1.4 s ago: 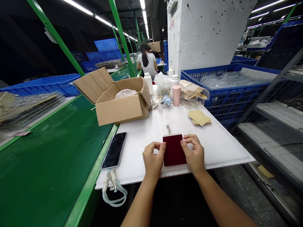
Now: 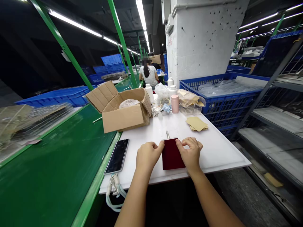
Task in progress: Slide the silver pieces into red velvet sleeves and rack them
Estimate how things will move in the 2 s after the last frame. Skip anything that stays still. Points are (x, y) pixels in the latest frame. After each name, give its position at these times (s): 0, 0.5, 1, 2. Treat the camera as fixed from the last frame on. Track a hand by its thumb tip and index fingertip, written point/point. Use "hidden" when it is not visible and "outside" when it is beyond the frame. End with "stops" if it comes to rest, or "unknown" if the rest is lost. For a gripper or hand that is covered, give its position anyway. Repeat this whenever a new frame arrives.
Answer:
red velvet-covered silver piece: (172, 154) (172, 152) (171, 150) (169, 148)
left hand: (163, 142)/(157, 155) (171, 142)/(171, 140) (171, 145)/(165, 137) (171, 159)/(171, 153)
right hand: (177, 140)/(182, 148) (185, 143)/(180, 146) (195, 150)/(195, 152) (178, 156)/(175, 150)

